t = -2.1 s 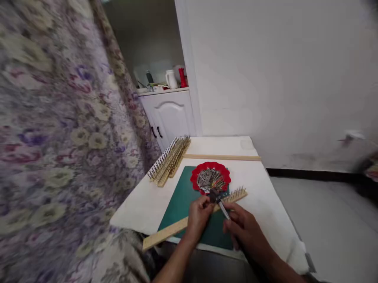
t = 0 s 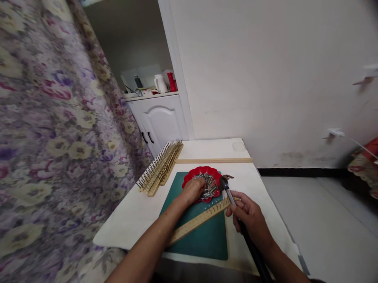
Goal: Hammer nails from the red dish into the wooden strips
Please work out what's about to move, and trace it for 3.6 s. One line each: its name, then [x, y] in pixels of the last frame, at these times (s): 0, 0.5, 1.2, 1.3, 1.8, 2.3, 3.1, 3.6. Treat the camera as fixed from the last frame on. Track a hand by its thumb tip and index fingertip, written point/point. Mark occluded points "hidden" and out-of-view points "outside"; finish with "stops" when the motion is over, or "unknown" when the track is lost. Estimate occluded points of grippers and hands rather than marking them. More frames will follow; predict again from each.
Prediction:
claw hammer with black handle: [236, 211] [237, 213] [235, 218] [235, 218] [233, 218] [229, 224] [225, 236] [224, 237]
wooden strip partly studded with nails: [194, 223] [194, 223] [188, 231] [188, 231] [188, 231] [189, 229] [187, 231] [186, 232]
steel nail: hidden [194, 199] [205, 215] [205, 214] [207, 213] [207, 214] [208, 217] [207, 217]
left hand: [202, 189]/[205, 191] [197, 199]/[194, 200] [207, 216]/[205, 218] [207, 215]/[206, 217] [207, 215]/[208, 216] [207, 215]/[208, 217] stops
right hand: [230, 203]/[228, 195] [230, 205]/[227, 196] [228, 210]/[226, 199] [228, 210]/[226, 199] [226, 211]/[224, 200] [223, 224]/[220, 211] [219, 239]/[215, 224] [218, 240]/[213, 226]

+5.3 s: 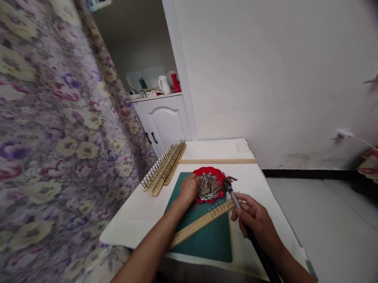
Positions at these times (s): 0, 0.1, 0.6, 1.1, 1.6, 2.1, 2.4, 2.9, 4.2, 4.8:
claw hammer with black handle: [240, 211] [240, 210] [240, 212] [236, 219] [236, 218] [233, 220] [236, 218] [235, 220] [221, 236] [233, 219]
wooden strip partly studded with nails: [197, 225] [197, 225] [197, 225] [197, 225] [197, 225] [197, 225] [189, 234] [191, 232] stops
steel nail: hidden hidden hidden [217, 219] [221, 223] [208, 219] [201, 215] [205, 215] stops
left hand: [199, 183]/[202, 184] [199, 182]/[202, 184] [195, 190]/[198, 192] [213, 219]/[216, 221] [221, 227]/[219, 223] [205, 217]/[206, 217] [201, 215]/[201, 217] [204, 214]/[207, 216] [204, 216]/[207, 219] [203, 215]/[206, 215]
right hand: [235, 206]/[232, 197] [234, 206]/[231, 196] [235, 207]/[231, 198] [225, 214]/[226, 197] [227, 213]/[227, 199] [224, 217]/[224, 203] [228, 214]/[228, 200] [227, 216]/[227, 202] [215, 238]/[211, 223] [226, 217]/[225, 205]

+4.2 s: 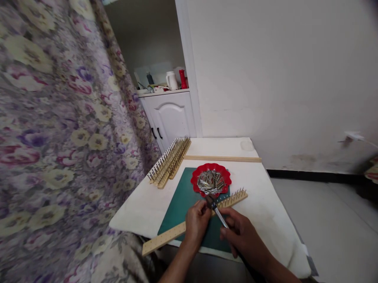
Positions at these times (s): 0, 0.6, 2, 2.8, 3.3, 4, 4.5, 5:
claw hammer with black handle: [226, 226] [238, 212] [239, 211] [240, 211] [239, 213] [230, 226] stops
steel nail: hidden hidden [225, 213] [219, 209] [211, 210] stops
left hand: [209, 209]/[211, 211] [208, 207]/[210, 207] [222, 215]/[226, 220] [218, 209]/[217, 209] [211, 210]/[212, 214] stops
right hand: [220, 228]/[216, 214] [232, 209]/[230, 198] [231, 207]/[230, 194] [232, 208]/[231, 197] [231, 210]/[231, 198] [224, 228]/[220, 214] [224, 231]/[219, 217] [226, 232]/[220, 217]

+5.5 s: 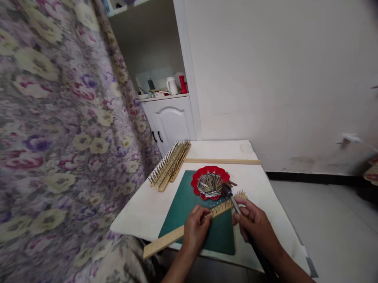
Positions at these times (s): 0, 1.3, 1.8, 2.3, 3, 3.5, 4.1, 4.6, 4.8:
claw hammer with black handle: [240, 214] [241, 201] [242, 205] [242, 203] [240, 209] [239, 211] [233, 216] [224, 225] [224, 226]
steel nail: hidden hidden hidden hidden [201, 203] [207, 210] stops
left hand: [209, 215]/[211, 217] [205, 182]/[207, 184] [208, 187]/[208, 189] [209, 182]/[209, 183] [201, 202]/[200, 204] [208, 209]/[209, 211] [208, 210]/[210, 212] stops
right hand: [233, 211]/[231, 201] [235, 197]/[233, 190] [236, 200]/[234, 192] [236, 199]/[234, 190] [233, 203]/[232, 194] [232, 206]/[230, 196] [225, 214]/[223, 203] [218, 227]/[216, 214] [219, 228]/[215, 214]

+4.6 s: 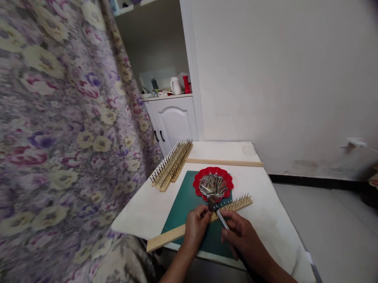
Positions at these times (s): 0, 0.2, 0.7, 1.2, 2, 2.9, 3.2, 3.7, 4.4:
claw hammer with black handle: [227, 227] [227, 228] [228, 227] [234, 220] [238, 212] [239, 211] [239, 212] [240, 217] [240, 219]
steel nail: hidden hidden hidden hidden hidden hidden [207, 192] [205, 212] [213, 214]
left hand: [210, 212]/[212, 215] [210, 212]/[211, 216] [210, 212]/[212, 216] [210, 213]/[211, 213] [207, 185]/[209, 187] [206, 185]/[210, 187] [208, 194]/[208, 195] [207, 213]/[205, 214] [212, 215]/[213, 219]
right hand: [222, 229]/[219, 216] [222, 230]/[218, 216] [223, 230]/[220, 216] [228, 220]/[225, 207] [232, 210]/[229, 199] [233, 209]/[231, 198] [232, 208]/[230, 197] [233, 212]/[232, 200] [233, 215]/[231, 203]

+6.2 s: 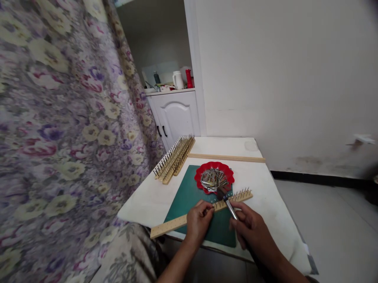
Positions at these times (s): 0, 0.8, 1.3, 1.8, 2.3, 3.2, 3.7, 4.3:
claw hammer with black handle: [237, 219] [244, 208] [244, 203] [243, 203] [241, 204] [240, 210] [230, 216] [223, 221]
left hand: [211, 209]/[214, 211] [204, 216]/[207, 209] [204, 187]/[207, 187] [208, 180]/[209, 182] [206, 182]/[209, 184] [207, 202]/[208, 205] stops
right hand: [230, 218]/[228, 206] [238, 204]/[236, 195] [238, 199]/[236, 190] [238, 199]/[235, 190] [235, 201]/[233, 191] [233, 205]/[231, 195] [224, 215]/[222, 204] [217, 221]/[214, 209]

